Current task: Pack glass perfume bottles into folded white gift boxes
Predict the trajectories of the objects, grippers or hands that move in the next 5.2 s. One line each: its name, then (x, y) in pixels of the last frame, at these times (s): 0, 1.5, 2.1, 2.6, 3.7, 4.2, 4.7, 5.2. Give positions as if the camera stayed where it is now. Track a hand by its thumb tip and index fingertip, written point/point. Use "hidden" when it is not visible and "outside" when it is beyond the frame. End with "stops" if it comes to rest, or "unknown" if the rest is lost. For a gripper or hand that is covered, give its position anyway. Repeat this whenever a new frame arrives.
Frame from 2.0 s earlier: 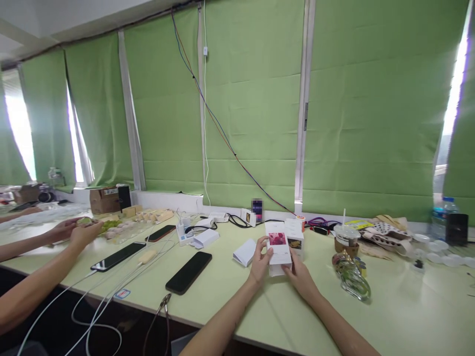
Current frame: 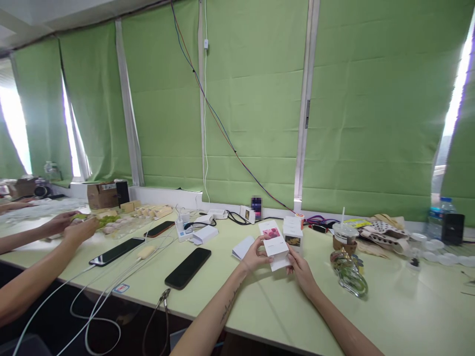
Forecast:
left hand: (274, 262)/(270, 239) (275, 262)/(271, 240) (275, 265)/(273, 242) (277, 268)/(273, 243) (277, 263)/(272, 244) (277, 265)/(272, 247) (275, 257)/(262, 230) (276, 261)/(265, 245)
right hand: (289, 253)/(284, 243) (287, 255)/(283, 243) (287, 255)/(281, 247) (288, 253)/(282, 253) (286, 254)/(281, 247) (285, 257)/(284, 241) (285, 257)/(282, 248) (286, 257)/(286, 244)

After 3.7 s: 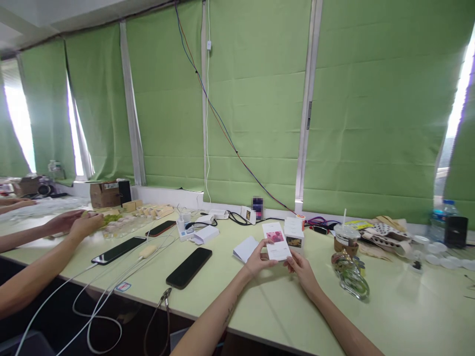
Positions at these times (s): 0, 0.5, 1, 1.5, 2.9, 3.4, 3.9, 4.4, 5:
white gift box with pink flower picture: (276, 242) (277, 245) (277, 249) (279, 254) (283, 262) (280, 264) (280, 263) (279, 263) (278, 266)
left hand: (278, 264)/(273, 245) (279, 266)/(274, 248) (276, 258)/(263, 231) (277, 262)/(266, 246) (276, 259)/(271, 254) (274, 257)/(270, 253) (274, 258)/(271, 253) (272, 253)/(271, 254) (268, 246)/(265, 260)
right hand: (288, 255)/(282, 248) (287, 258)/(285, 242) (286, 258)/(283, 249) (287, 258)/(288, 245) (297, 251)/(292, 248) (293, 254)/(290, 249) (294, 257)/(292, 255) (293, 253)/(293, 254) (292, 255)/(288, 261)

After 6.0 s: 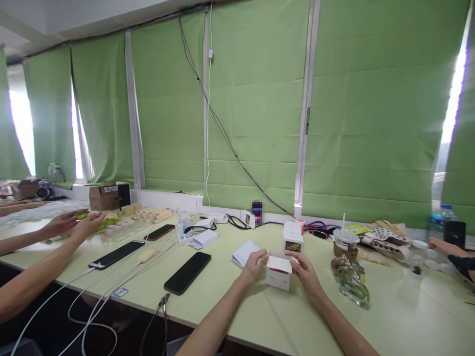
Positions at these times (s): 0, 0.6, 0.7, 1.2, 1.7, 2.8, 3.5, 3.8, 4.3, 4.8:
white gift box with pink flower picture: (278, 272) (288, 271) stops
white cardboard box insert: (243, 253) (251, 253) (251, 255) (245, 253) (286, 277) (293, 302) (302, 308) (300, 302) stops
left hand: (268, 253)/(265, 265) (248, 261)/(242, 251) (247, 262)/(241, 252) (238, 251)/(238, 248) (275, 272)/(279, 267) (293, 322)/(298, 283) (298, 317)/(306, 293) (292, 318)/(299, 300) stops
right hand: (292, 259)/(287, 256) (309, 252)/(301, 249) (310, 252)/(304, 250) (304, 269)/(302, 264) (304, 285)/(296, 269) (301, 304)/(299, 272) (304, 299)/(303, 304) (305, 298)/(301, 297) (310, 293)/(304, 286) (308, 297)/(304, 303)

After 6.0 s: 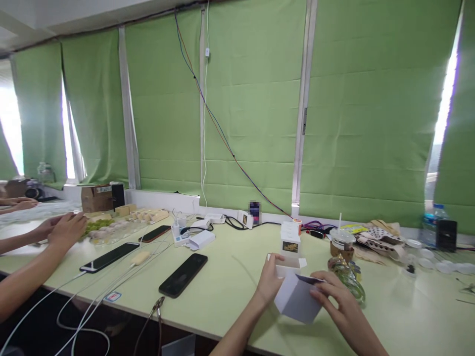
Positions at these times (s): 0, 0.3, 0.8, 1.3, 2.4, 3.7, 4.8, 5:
white gift box with pink flower picture: (286, 268) (291, 291) (298, 307) (300, 310) (302, 309) (302, 305) (297, 296) (295, 292)
white cardboard box insert: (298, 298) (322, 265) (304, 272) (305, 277) (306, 279) (301, 285) (296, 275) (294, 272)
left hand: (291, 277)/(285, 262) (295, 309)/(286, 280) (297, 297)/(291, 275) (298, 299)/(288, 264) (296, 300)/(294, 277) (293, 289)/(291, 272) (288, 313)/(288, 283) (284, 310)/(284, 277)
right hand: (313, 289)/(310, 295) (340, 267)/(332, 263) (321, 271)/(317, 272) (320, 274)/(316, 278) (312, 268)/(312, 279) (307, 290)/(300, 276) (352, 281)/(357, 269) (361, 292)/(356, 281)

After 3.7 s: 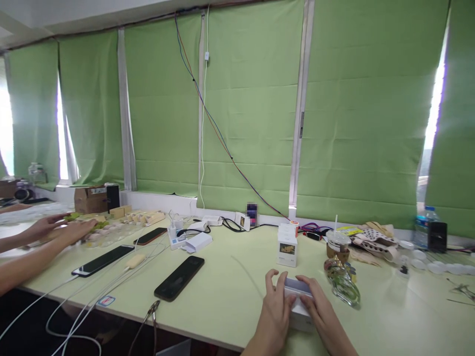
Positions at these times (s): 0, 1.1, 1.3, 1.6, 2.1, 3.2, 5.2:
white gift box with pink flower picture: (298, 307) (294, 298) (291, 294) (292, 294) (290, 289) (280, 283) (280, 283)
white cardboard box insert: (298, 287) (293, 277) (291, 274) (291, 273) (288, 265) (280, 264) (280, 264)
round glass perfume bottle with green contents: (346, 291) (347, 288) (350, 289) (365, 294) stops
round glass perfume bottle with pink contents: (332, 267) (332, 267) (332, 267) (332, 267) (332, 267) (329, 265) (330, 317)
left hand: (290, 291)/(288, 274) (285, 315)/(285, 285) (281, 313)/(281, 279) (279, 315)/(281, 278) (282, 310)/(283, 282) (270, 306)/(267, 277) (319, 330)/(327, 297)
right hand: (303, 292)/(297, 278) (347, 283)/(353, 271) (356, 293)/(351, 282) (373, 296)/(366, 285) (372, 293)/(364, 283) (317, 256)/(317, 250) unknown

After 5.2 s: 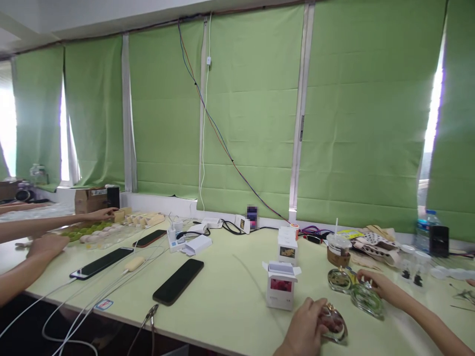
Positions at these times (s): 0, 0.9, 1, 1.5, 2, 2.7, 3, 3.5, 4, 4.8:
round glass perfume bottle with pink contents: (332, 323) (322, 321) stops
small gold spray nozzle: hidden hidden hidden (358, 334) (358, 334) (358, 334) (343, 325) (329, 306) stops
left hand: (321, 336)/(329, 302) (312, 333)/(318, 300) (312, 333)/(318, 300) (312, 331)/(317, 298) (313, 339)/(314, 296) (313, 325)/(319, 307) (314, 324)/(319, 305) (315, 318)/(320, 299) (318, 320)/(324, 301) (319, 320)/(323, 301)

